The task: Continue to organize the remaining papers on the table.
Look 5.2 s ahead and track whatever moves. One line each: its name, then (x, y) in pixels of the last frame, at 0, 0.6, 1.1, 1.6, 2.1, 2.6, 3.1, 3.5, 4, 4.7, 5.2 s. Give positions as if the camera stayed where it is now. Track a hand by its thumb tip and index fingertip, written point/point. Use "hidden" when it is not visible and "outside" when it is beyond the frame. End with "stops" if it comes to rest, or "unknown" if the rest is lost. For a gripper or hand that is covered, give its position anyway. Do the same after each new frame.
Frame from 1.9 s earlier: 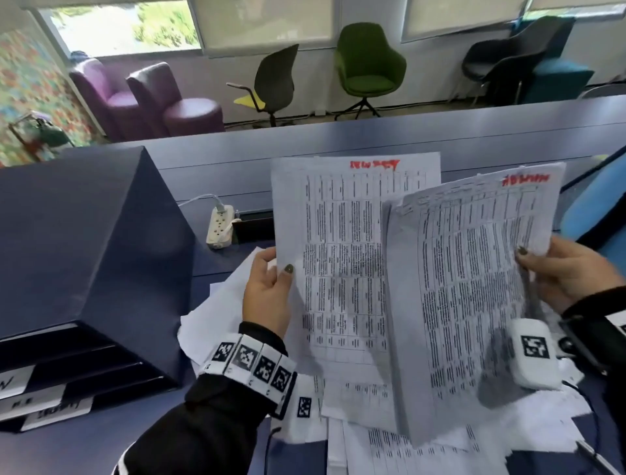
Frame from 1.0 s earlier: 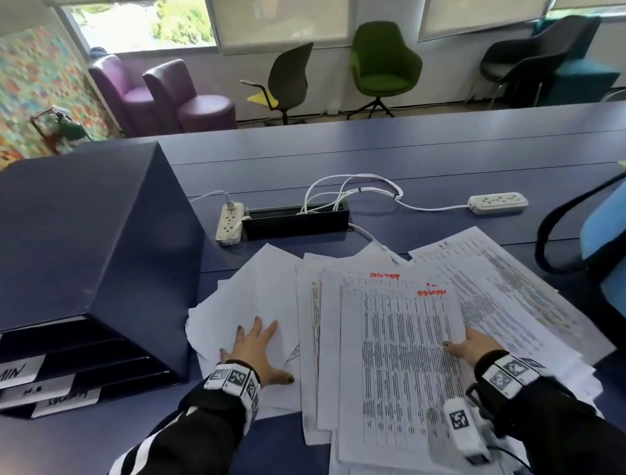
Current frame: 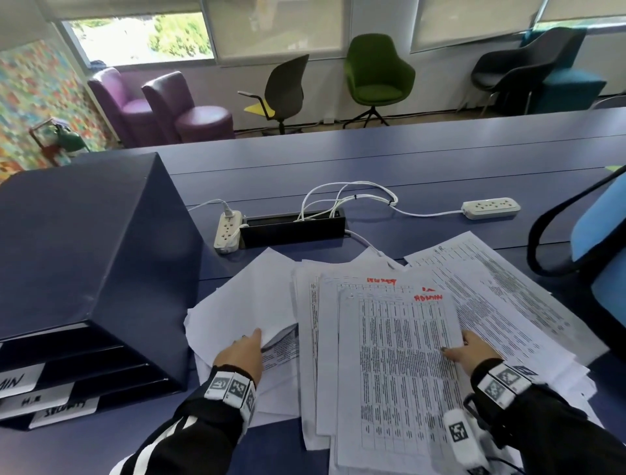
paper stack marked ADMIN in red: (399, 377) (400, 381) (426, 385) (391, 381) stops
printed sheet marked H.R.: (245, 306) (282, 194) (346, 333) (337, 306) (428, 301) (500, 312) (506, 314) stops
bunch of printed sheets marked IT: hidden (242, 321) (242, 321) (242, 321) (242, 321) (242, 321) (242, 321) (246, 329) (246, 331) (210, 205) (338, 246)
left hand: (247, 349)/(258, 323) (223, 250)/(237, 239) (289, 354)/(293, 330) (277, 323)/(287, 310) (304, 357)/(290, 323) (288, 381)/(260, 322) (265, 377)/(279, 325) (240, 357)/(214, 350) (251, 356)/(207, 348) (196, 244)/(173, 221) (298, 291)/(280, 264)
right hand: (444, 353)/(452, 342) (441, 353)/(450, 342) (441, 353)/(449, 342) (433, 315)/(447, 313) (485, 322)/(491, 306) (556, 326)/(567, 338) (459, 323)/(459, 296) (396, 358)/(388, 324) (399, 359)/(392, 324) (387, 354)/(388, 330) (389, 302)/(368, 303)

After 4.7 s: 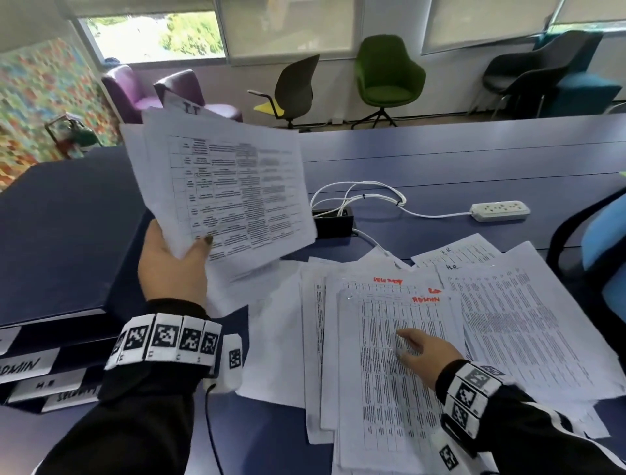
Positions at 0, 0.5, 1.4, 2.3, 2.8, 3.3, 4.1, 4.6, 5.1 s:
bunch of printed sheets marked IT: (227, 196) (353, 238) (370, 327) (367, 367) (367, 355) (411, 306) (531, 309) stops
bunch of sheets with black and red handwriting: (276, 338) (276, 338) (276, 338) (276, 338) (276, 338) (276, 338) (284, 320) (277, 266) (374, 320)
left hand: (209, 236)/(188, 214) (307, 285)/(289, 259) (300, 328)/(290, 310) (283, 350)/(286, 326) (323, 339)/(324, 321) (298, 327)/(301, 316) (276, 331)/(270, 326) (242, 277)/(245, 269) (316, 336)/(340, 331)
right hand: (393, 351)/(394, 329) (398, 298)/(375, 301) (432, 356)/(432, 345) (429, 333)/(432, 328) (416, 340)/(426, 329) (465, 324)/(476, 303) (490, 329)/(488, 316) (440, 364)/(454, 345) (458, 293)/(439, 326)

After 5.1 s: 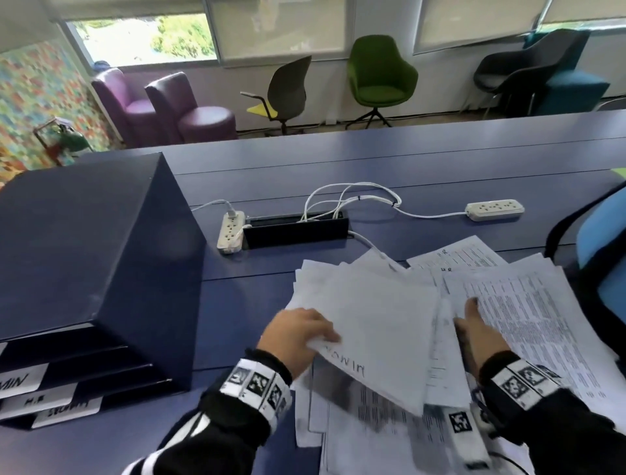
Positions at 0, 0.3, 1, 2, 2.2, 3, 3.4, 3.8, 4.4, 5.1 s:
paper stack marked ADMIN in red: (381, 426) (381, 426) (381, 426) (381, 426) (381, 426) (381, 426) (381, 426) (381, 426) (411, 373) (412, 341)
bunch of sheets with black and red handwriting: (372, 328) (371, 347) (379, 362) (376, 319) (373, 317) (325, 320) (364, 355) (438, 305) (501, 316) (561, 318)
left hand: (313, 343)/(338, 337) (346, 407)/(345, 368) (326, 364)/(307, 351) (256, 294)/(298, 308) (297, 303)/(302, 301) (253, 319)/(250, 315) (287, 347)/(273, 353) (291, 334)/(288, 332) (331, 356)/(327, 347) (321, 334)/(328, 323)
right hand: (455, 295)/(436, 328) (436, 365)/(439, 347) (430, 358)/(435, 334) (436, 292)/(436, 302) (427, 297)/(430, 306) (430, 334)/(434, 335) (414, 347)/(419, 355) (503, 328)/(507, 329) (546, 367)/(598, 352) (468, 358)/(469, 345)

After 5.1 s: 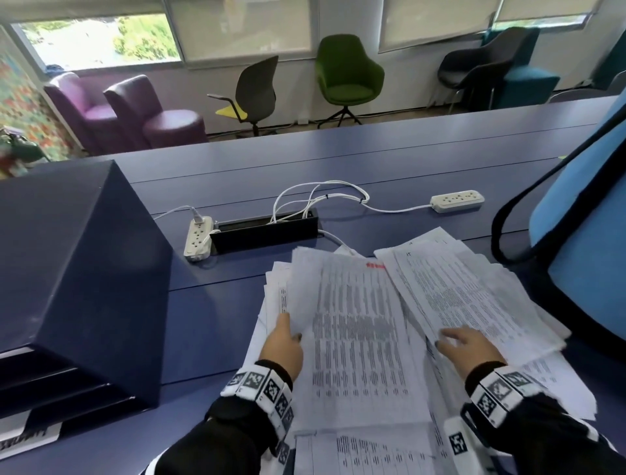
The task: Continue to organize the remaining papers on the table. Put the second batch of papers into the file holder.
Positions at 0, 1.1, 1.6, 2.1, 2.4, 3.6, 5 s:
paper stack marked ADMIN in red: (354, 338) (341, 275) (340, 318) (334, 329) (332, 322) outside outside
left hand: (291, 336)/(298, 324) (255, 311)/(222, 295) (268, 314)/(267, 302) (265, 336)/(254, 308) (250, 313)/(253, 310) (21, 424)/(38, 401) outside
right hand: (434, 346)/(436, 334) (397, 298)/(406, 292) (394, 331)/(396, 316) (403, 318)/(391, 308) (404, 313)/(394, 303) outside/(190, 417) (69, 442)/(61, 454)

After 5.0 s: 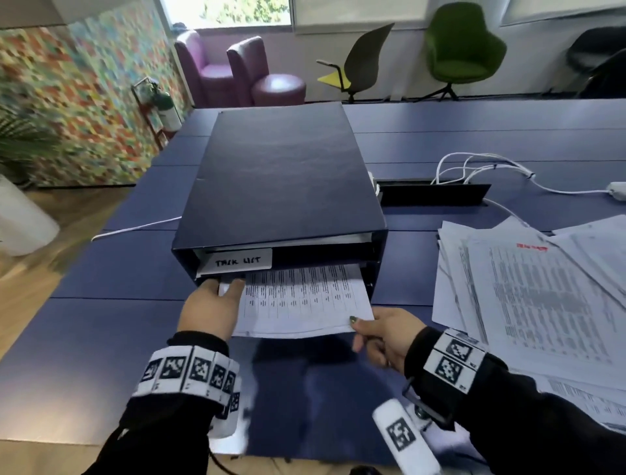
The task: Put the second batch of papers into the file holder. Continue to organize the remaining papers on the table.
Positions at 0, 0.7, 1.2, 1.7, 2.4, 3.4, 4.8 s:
paper stack marked ADMIN in red: (298, 299) (305, 279) (330, 268) (330, 268) hidden hidden hidden
printed sheets with red ADMIN heading: (538, 299) (538, 299) (538, 299) (538, 299) (538, 299) (500, 301) (546, 340)
left hand: (240, 277)/(222, 283) (300, 305)/(315, 301) (317, 297)/(298, 305) (362, 307)/(365, 317) (474, 297)/(482, 293) (428, 296)/(436, 287) (491, 302)/(479, 282)
right hand: (352, 320)/(353, 327) (374, 312)/(363, 298) (429, 324)/(419, 313) (478, 340)/(469, 330) (620, 333)/(610, 319) (624, 327)/(622, 315) (597, 352)/(576, 332)

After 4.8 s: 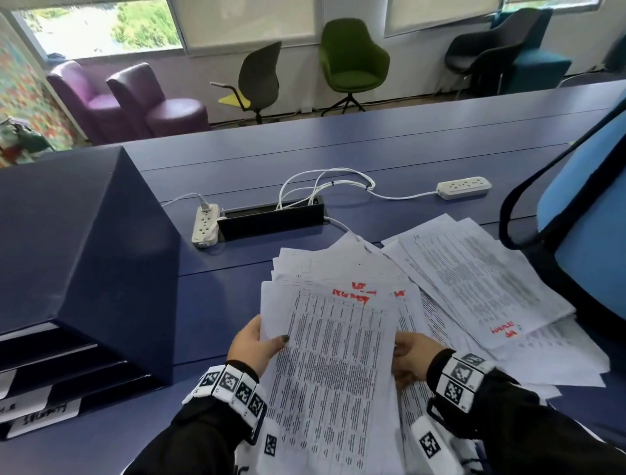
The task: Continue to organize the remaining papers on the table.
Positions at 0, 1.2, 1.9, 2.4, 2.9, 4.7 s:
printed sheets with red ADMIN heading: (328, 377) (250, 376) (311, 395) (327, 400) (334, 384) (334, 341)
left hand: (291, 340)/(283, 320) (203, 330)/(209, 326) (280, 345)/(284, 332) (290, 360)/(289, 357) (299, 342)/(297, 338) (288, 349)/(292, 319)
right hand: (395, 369)/(377, 352) (391, 349)/(403, 333) (402, 359)/(397, 354) (411, 365)/(396, 300) (406, 331)/(406, 326) (406, 345)/(402, 325)

